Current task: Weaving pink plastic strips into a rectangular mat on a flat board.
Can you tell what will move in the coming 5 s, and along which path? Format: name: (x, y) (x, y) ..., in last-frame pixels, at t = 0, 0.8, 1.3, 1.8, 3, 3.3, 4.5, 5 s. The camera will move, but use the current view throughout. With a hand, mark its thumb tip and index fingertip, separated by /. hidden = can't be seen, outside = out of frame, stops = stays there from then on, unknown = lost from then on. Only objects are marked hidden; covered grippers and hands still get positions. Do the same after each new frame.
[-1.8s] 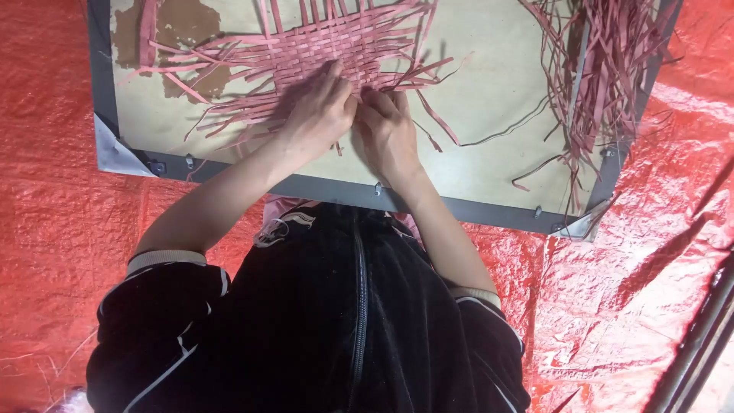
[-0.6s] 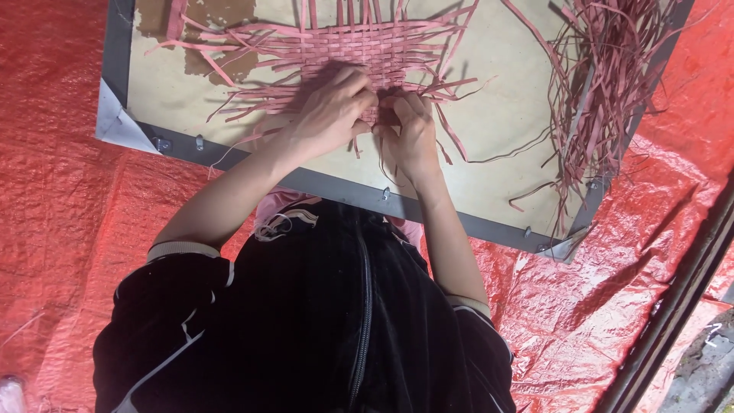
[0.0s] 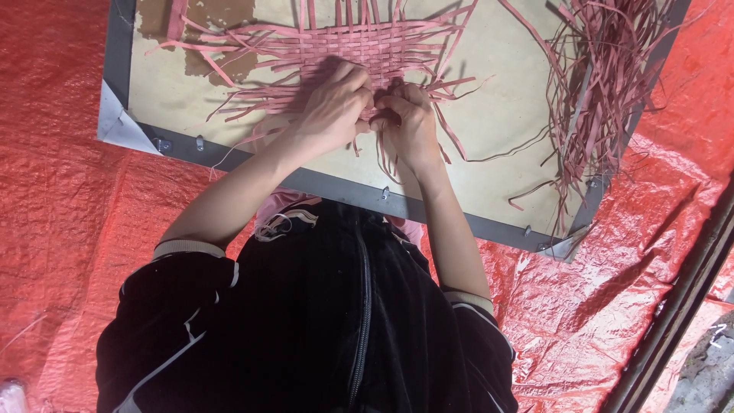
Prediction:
left hand: (354, 112)/(361, 102) (363, 129)/(381, 100) (361, 128)/(389, 102) (363, 133)/(378, 94) (364, 127)/(371, 84) (365, 131)/(365, 81) (359, 121)/(363, 97) (356, 125)/(358, 111)
right hand: (373, 120)/(378, 103) (375, 123)/(396, 106) (373, 123)/(398, 105) (379, 122)/(379, 114) (372, 123)/(374, 122) (365, 127)/(370, 116) stops

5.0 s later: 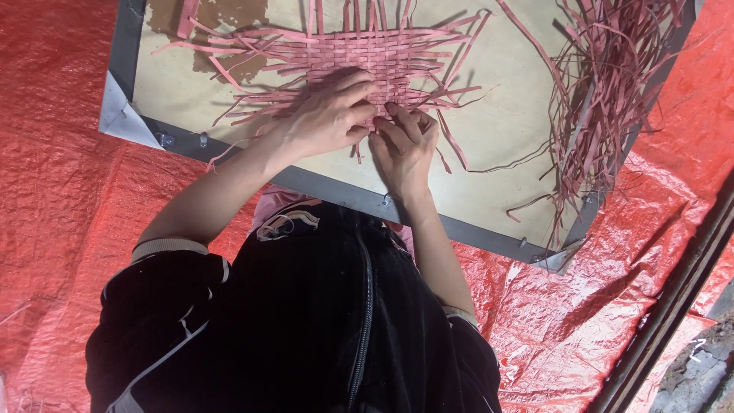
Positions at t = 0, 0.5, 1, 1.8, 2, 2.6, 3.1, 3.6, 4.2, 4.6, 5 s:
left hand: (362, 129)/(365, 115) (363, 128)/(371, 98) (364, 128)/(371, 99) (375, 137)/(367, 103) (378, 139)/(369, 101) (368, 132)/(367, 106) (376, 136)/(367, 105) (368, 130)/(368, 105) (373, 134)/(364, 110) (367, 133)/(373, 103) (368, 137)/(372, 97)

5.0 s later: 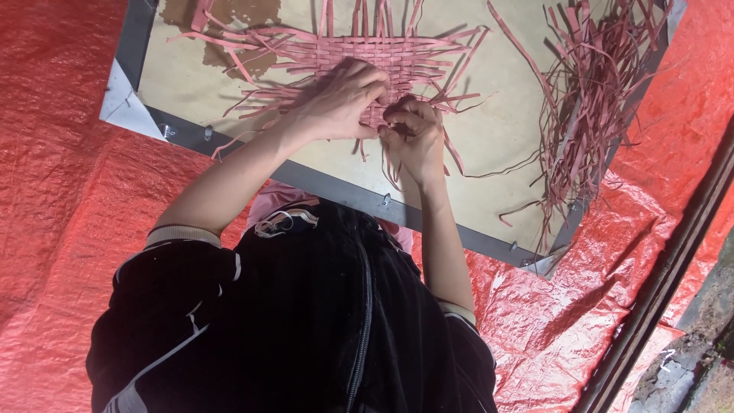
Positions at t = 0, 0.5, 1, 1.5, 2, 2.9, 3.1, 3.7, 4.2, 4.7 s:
right hand: (385, 131)/(387, 120) (381, 133)/(389, 120) (374, 134)/(388, 119) (377, 127)/(383, 118) (378, 123)/(379, 125) (379, 128)/(383, 132) (380, 127)/(384, 134) (382, 134)/(384, 131) (386, 151)/(380, 130) (398, 133)/(392, 119)

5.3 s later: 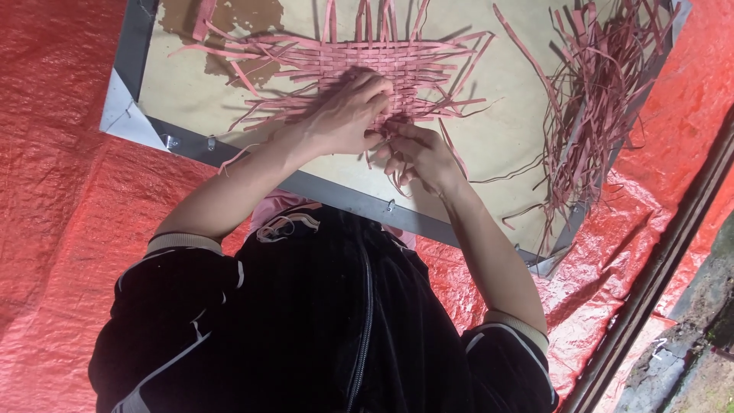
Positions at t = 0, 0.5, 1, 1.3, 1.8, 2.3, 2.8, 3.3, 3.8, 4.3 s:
left hand: (381, 138)/(384, 106) (377, 139)/(380, 105) (368, 126)/(383, 113) (385, 122)/(384, 115) (380, 116)/(382, 110) (379, 138)/(383, 107) (378, 136)/(385, 100) (376, 128)/(388, 96) (372, 116)/(384, 101) (355, 116)/(387, 106)
right hand: (392, 140)/(381, 130) (394, 140)/(383, 134) (384, 139)/(391, 140) (386, 142)/(389, 140) (389, 144)/(391, 142) (387, 144)/(389, 142) (387, 135)/(387, 134) (378, 137)/(396, 116) (387, 134)/(392, 110) (390, 136)/(394, 119)

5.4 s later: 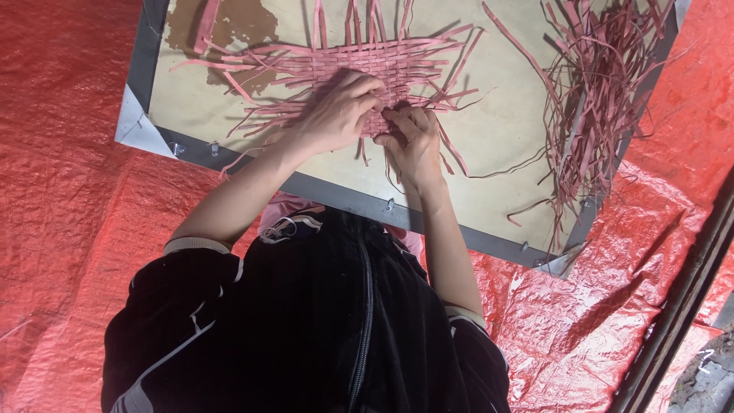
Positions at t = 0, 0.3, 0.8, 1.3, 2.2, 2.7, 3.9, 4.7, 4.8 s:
pink woven strip mat: (360, 87) (362, 86) (361, 85) (359, 86) (360, 85) (358, 86) (361, 93) (379, 100) (379, 102)
left hand: (369, 115)/(378, 104) (368, 119)/(379, 105) (368, 109)/(377, 96) (372, 103)/(375, 97) (369, 101)/(378, 97) (367, 101)/(378, 97) (377, 151)/(390, 127) (378, 205)/(377, 206) (380, 204)/(384, 189)
right hand: (374, 138)/(384, 113) (376, 138)/(383, 113) (375, 133)/(384, 107) (374, 129)/(382, 107) (376, 134)/(382, 99) (372, 136)/(383, 102) (402, 144)/(403, 132) (415, 146)/(415, 148) (415, 152)/(415, 153)

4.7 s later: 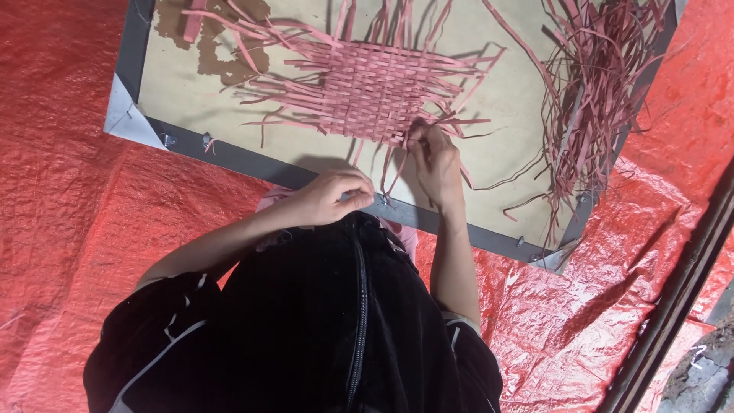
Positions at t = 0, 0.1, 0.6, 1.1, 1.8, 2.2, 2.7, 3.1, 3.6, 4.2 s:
pink woven strip mat: (373, 92) (373, 94) (361, 96) (363, 98) (352, 107) (358, 104) (358, 104) (358, 101) stops
left hand: (371, 200)/(370, 200) (373, 199)/(378, 183) (376, 153)/(375, 146) (381, 161)/(382, 163) (372, 183)/(371, 168) (390, 174)/(392, 156) (395, 169)/(398, 159) (396, 168)/(395, 152) (382, 164)/(379, 164) (374, 155)/(375, 150)
right hand: (410, 140)/(410, 142) (409, 145)/(410, 146) (390, 155)/(390, 147) (380, 160)/(393, 153) (384, 160)/(383, 158) (391, 160)/(390, 161) (387, 160)/(390, 163) (389, 161)/(389, 161) (395, 167)/(397, 176) (406, 156)/(408, 152)

